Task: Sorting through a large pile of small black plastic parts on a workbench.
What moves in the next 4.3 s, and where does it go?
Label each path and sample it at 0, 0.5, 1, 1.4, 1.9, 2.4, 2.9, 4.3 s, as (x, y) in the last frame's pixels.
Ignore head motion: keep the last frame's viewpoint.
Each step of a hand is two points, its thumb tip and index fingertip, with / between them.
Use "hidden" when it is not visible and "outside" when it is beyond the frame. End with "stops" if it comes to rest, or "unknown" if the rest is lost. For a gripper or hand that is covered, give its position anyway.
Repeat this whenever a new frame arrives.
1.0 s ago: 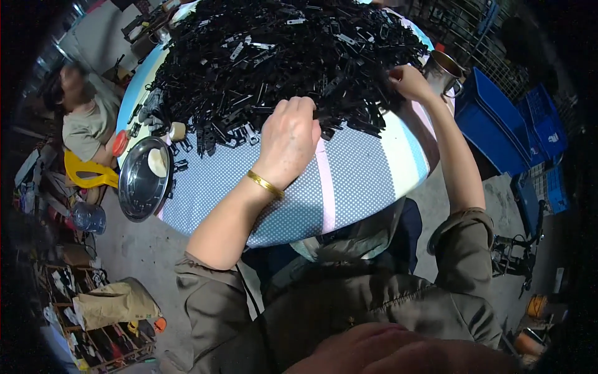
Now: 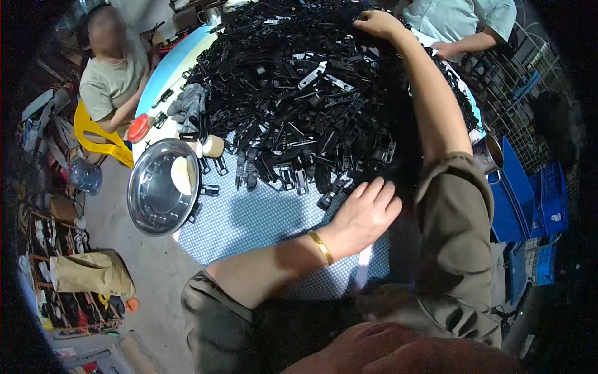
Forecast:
black plastic clip part: hidden hidden (372, 153) (368, 166) (372, 167) (370, 173) (380, 178) (394, 184)
left hand: (385, 216)/(393, 200) (387, 186)/(390, 171) (372, 163)/(373, 150) (378, 172)/(379, 158) (377, 179)/(375, 163) (374, 179)/(375, 162) (382, 192)/(382, 173) (389, 181)/(399, 174)
right hand: (354, 22)/(358, 17) (396, 88)/(392, 78) (416, 120)/(422, 102) (417, 133)/(418, 119) (393, 158)/(401, 136) (395, 175)/(399, 167) (392, 163)/(392, 146) (413, 191)/(407, 186)

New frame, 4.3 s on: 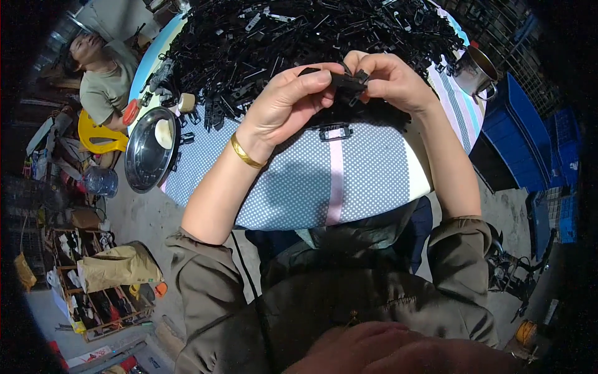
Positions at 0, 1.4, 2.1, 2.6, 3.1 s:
black plastic clip part: (338, 82) (326, 80) (320, 75) (301, 53) (327, 83)
black plastic slotted buckle frame: (335, 133) (335, 133) (335, 133) (328, 136) (340, 77)
left hand: (323, 75)/(341, 71) (322, 88)/(321, 70) (326, 74)/(330, 56) (279, 51)/(291, 46) (316, 73)/(336, 71)
right hand: (365, 88)/(361, 87) (347, 92)/(339, 56) (341, 81)/(337, 60) (340, 146)/(339, 135) (350, 84)/(341, 58)

